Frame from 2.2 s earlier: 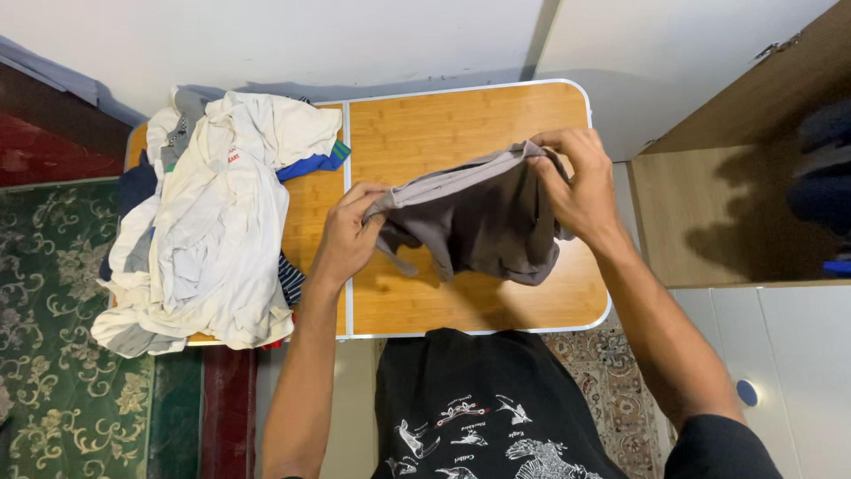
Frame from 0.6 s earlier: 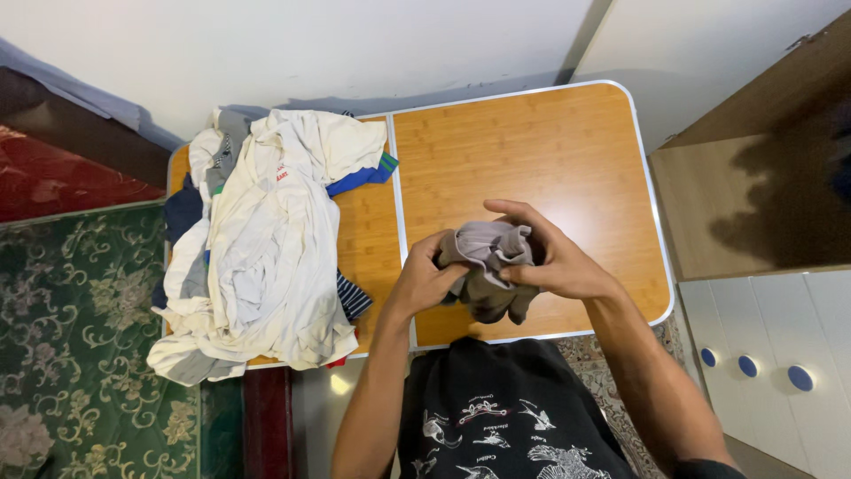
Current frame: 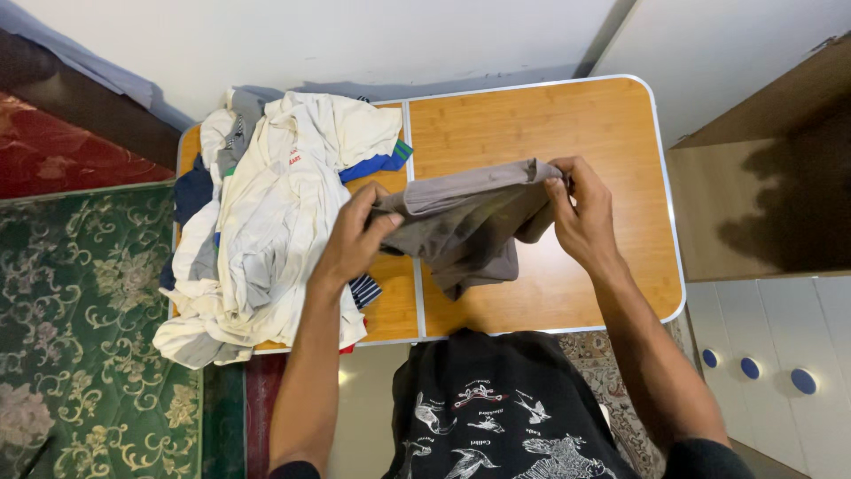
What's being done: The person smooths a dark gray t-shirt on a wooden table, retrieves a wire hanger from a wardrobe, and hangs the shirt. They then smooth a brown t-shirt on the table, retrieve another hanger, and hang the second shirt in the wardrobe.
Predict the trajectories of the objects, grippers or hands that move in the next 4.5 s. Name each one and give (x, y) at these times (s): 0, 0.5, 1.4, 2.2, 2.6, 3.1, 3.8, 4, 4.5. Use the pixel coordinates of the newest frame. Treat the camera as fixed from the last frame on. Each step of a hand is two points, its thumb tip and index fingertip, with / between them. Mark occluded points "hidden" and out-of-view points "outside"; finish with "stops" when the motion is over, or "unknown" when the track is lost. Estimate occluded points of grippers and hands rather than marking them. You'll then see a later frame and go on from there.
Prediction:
gray-brown t-shirt with yellow print: (471, 224) (498, 185) (536, 290) (501, 231) (490, 212) (488, 226) (479, 243) (475, 251) (476, 255)
left hand: (404, 219)/(391, 210) (397, 157)/(396, 152) (410, 240)/(405, 265) (422, 159)/(410, 170) (411, 130)/(406, 124) (423, 257)/(402, 251) (402, 314)/(401, 325) (405, 330)/(394, 328) (403, 352)/(402, 352)
right hand: (550, 175)/(550, 172) (592, 125)/(607, 115) (663, 239)/(654, 244) (571, 139)/(581, 139) (563, 109)/(569, 106) (559, 252)/(582, 235) (569, 301)/(572, 301) (556, 330)/(567, 319) (540, 335)/(544, 341)

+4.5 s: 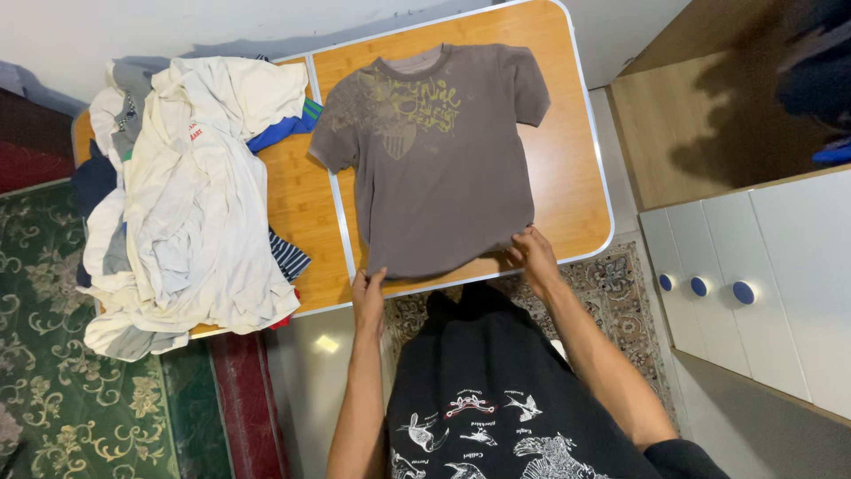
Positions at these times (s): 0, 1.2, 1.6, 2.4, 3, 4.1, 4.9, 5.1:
gray-brown t-shirt with yellow print: (441, 162) (441, 181) (446, 175) (440, 187) (440, 180) (469, 156) (467, 160) (472, 152)
left hand: (382, 269)/(382, 270) (403, 282)/(414, 278) (402, 273)/(392, 278) (370, 287)/(365, 300) (411, 263)/(393, 246) (440, 252)/(411, 224) (543, 128)/(528, 99) (543, 124)/(525, 96)
right hand: (515, 233)/(519, 238) (538, 246)/(542, 249) (534, 257)/(540, 257) (543, 256)/(548, 261) (474, 253)/(483, 230) (539, 227)/(548, 202) (571, 91)/(573, 102) (559, 76)/(573, 89)

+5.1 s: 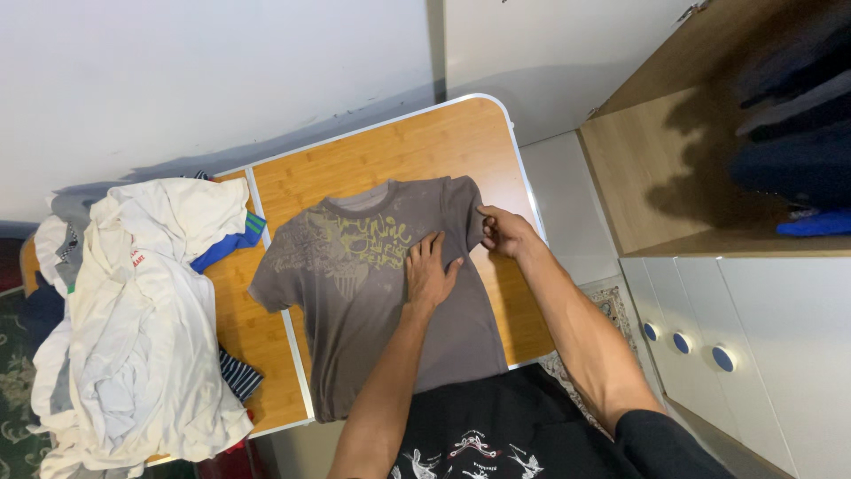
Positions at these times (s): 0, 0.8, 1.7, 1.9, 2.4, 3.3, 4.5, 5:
gray-brown t-shirt with yellow print: (391, 293) (390, 282) (404, 272) (404, 270) (395, 266) (378, 280) (357, 305) (353, 300)
left hand: (459, 262)/(440, 233) (458, 222)/(453, 203) (460, 201)/(450, 182) (468, 205)/(454, 175) (470, 205)/(440, 170) (439, 215)/(420, 186) (261, 283)/(260, 290) (289, 313)/(271, 299)
right hand: (476, 204)/(492, 216) (464, 194)/(463, 203) (509, 181)/(522, 164) (521, 166)/(540, 146) (483, 208)/(495, 172) (448, 222)/(455, 188) (359, 289)/(366, 258) (292, 271)/(285, 242)

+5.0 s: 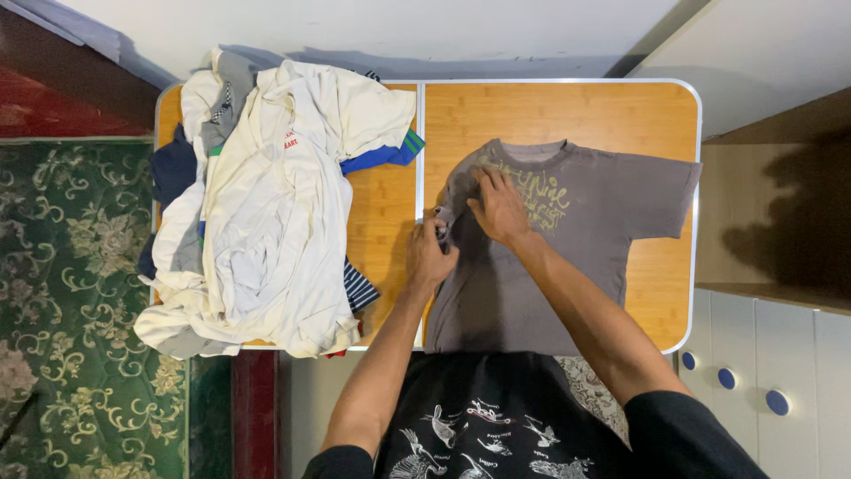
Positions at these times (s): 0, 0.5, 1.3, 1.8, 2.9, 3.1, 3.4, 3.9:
gray-brown t-shirt with yellow print: (529, 250) (517, 255) (521, 250) (533, 248) (517, 238) (515, 235) (517, 237) (534, 236)
left hand: (449, 244)/(439, 224) (405, 213)/(399, 210) (376, 205)/(352, 203) (403, 225)/(382, 215) (436, 290)/(419, 271) (425, 286)/(408, 265) (428, 295)/(416, 265) (531, 268)/(513, 233)
right hand: (471, 202)/(475, 170) (459, 185)/(456, 174) (445, 191)/(448, 159) (546, 266)/(563, 243) (608, 305)/(626, 303) (615, 309)/(632, 302) (619, 317)/(635, 302) (540, 264)/(551, 232)

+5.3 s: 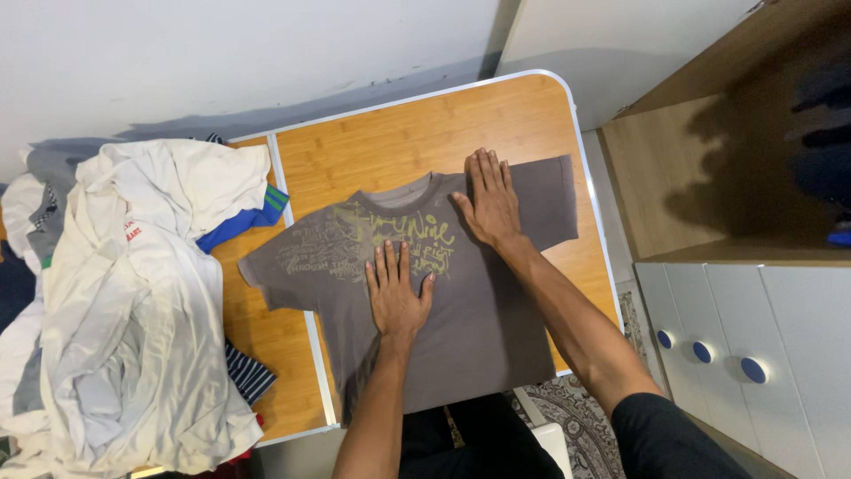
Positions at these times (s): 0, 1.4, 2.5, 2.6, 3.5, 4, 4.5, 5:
left hand: (431, 276)/(401, 244) (421, 300)/(395, 267) (282, 287)/(247, 268) (259, 292)/(228, 282) (255, 294)/(231, 286) (324, 264)/(304, 237) (279, 275)/(243, 258) (346, 262)/(321, 236)
right hand: (453, 197)/(470, 155) (447, 286)/(457, 248) (405, 282)/(411, 243) (400, 284)/(406, 245) (336, 276)/(335, 243) (326, 257)/(331, 210) (339, 263)/(334, 226) (382, 272)/(384, 232)

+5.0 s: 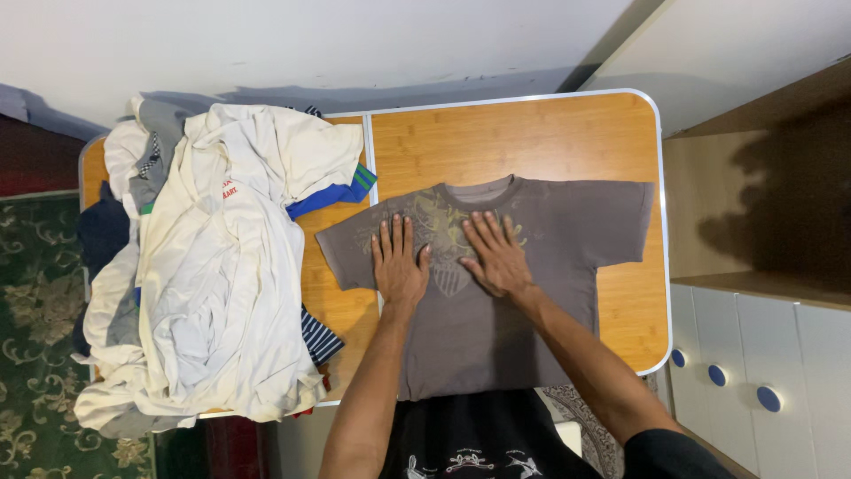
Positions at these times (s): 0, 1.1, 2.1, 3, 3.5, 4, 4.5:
left hand: (428, 245)/(406, 217) (473, 246)/(457, 213) (442, 302)/(419, 268) (472, 317)/(448, 280) (505, 305)/(487, 276) (712, 382)/(698, 337) (841, 442)/(832, 401)
right hand: (461, 259)/(466, 221) (487, 258)/(497, 220) (526, 296)/(544, 260) (556, 315)/(582, 282) (650, 340)/(664, 319) (804, 423)/(800, 397) outside

